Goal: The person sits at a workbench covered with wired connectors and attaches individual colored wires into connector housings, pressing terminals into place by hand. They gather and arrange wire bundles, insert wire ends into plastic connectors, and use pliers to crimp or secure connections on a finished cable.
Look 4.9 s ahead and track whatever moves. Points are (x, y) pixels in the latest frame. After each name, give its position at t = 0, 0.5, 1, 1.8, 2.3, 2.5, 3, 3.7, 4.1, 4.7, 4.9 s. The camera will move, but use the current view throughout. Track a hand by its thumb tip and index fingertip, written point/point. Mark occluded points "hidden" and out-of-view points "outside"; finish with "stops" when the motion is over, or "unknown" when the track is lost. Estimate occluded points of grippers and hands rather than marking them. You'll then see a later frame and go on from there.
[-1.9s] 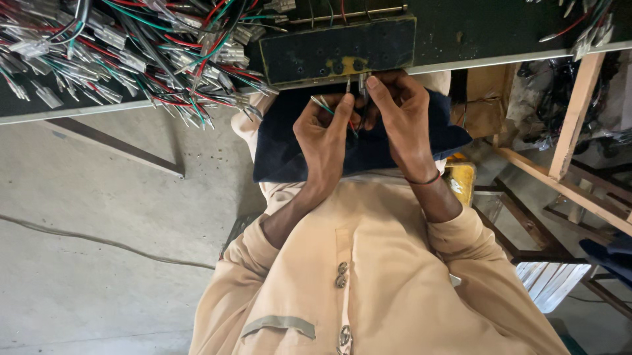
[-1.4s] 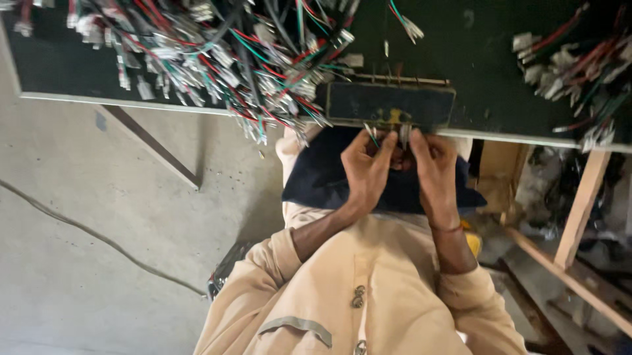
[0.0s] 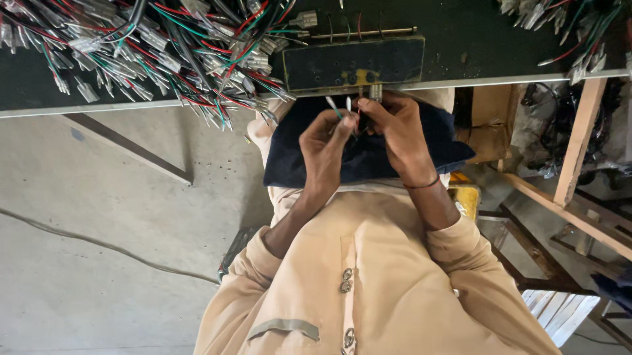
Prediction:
black cable with colored wires and cylindrical switch: (359, 126) (358, 128) (352, 129) (352, 136) (353, 132) (351, 125) (350, 106) (380, 137) (376, 146) stops
left hand: (347, 119)/(351, 118) (345, 110)/(349, 117) (338, 100)/(339, 111) (335, 108)/(331, 123) (335, 94)/(341, 111) (331, 82)/(340, 97) (355, 101)/(356, 100) (354, 102)/(360, 105) (351, 92)/(357, 90) stops
right hand: (362, 99)/(357, 104) (362, 97)/(355, 98) (353, 105)/(352, 107) (350, 105)/(348, 103) (350, 115)/(321, 100) (346, 106)/(315, 90) (327, 89)/(329, 88) (432, 148)/(439, 122) (432, 163)/(437, 135) (431, 162)/(437, 135) (433, 157)/(441, 128)

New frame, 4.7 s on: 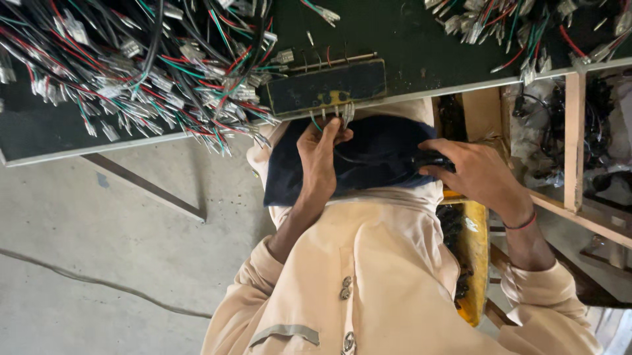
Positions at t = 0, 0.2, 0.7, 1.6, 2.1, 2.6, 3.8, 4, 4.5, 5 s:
black cable with colored wires and cylindrical switch: (367, 163) (370, 163) (371, 158) (372, 156) (376, 153) (375, 148) (371, 159) (370, 156) stops
left hand: (335, 118)/(341, 119) (335, 115)/(341, 116) (337, 109)/(344, 108) (338, 118)/(348, 116) (342, 123)/(352, 123) (325, 133)/(320, 125) (460, 174)/(468, 144) (459, 165)/(469, 139) (469, 174)/(464, 144) (452, 163)/(464, 137)
right hand: (422, 172)/(424, 147) (424, 167)/(428, 141) (428, 166)/(434, 140) (428, 165)/(435, 140) (434, 160)/(440, 134) (439, 154)/(445, 123) (528, 167)/(518, 142) (506, 158)/(516, 146) (507, 161)/(514, 155) (508, 164)/(513, 148)

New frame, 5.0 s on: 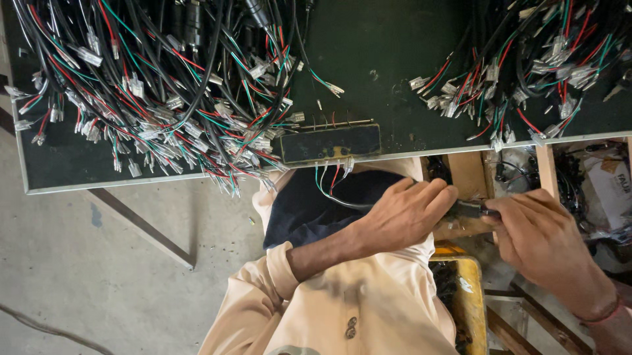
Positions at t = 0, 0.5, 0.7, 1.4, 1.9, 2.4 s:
black cable with colored wires and cylindrical switch: (365, 206) (369, 209) (371, 210) (371, 215) (377, 219) (370, 212)
left hand: (440, 218)/(449, 196) (451, 225)/(453, 190) (469, 228)/(459, 189) (457, 237)/(451, 212) (464, 235)/(461, 216) (455, 234)/(450, 216)
right hand: (489, 221)/(492, 208) (484, 208)/(495, 211) (484, 209)/(491, 209) (482, 234)/(489, 220) (507, 240)/(509, 219) (503, 241)/(487, 210)

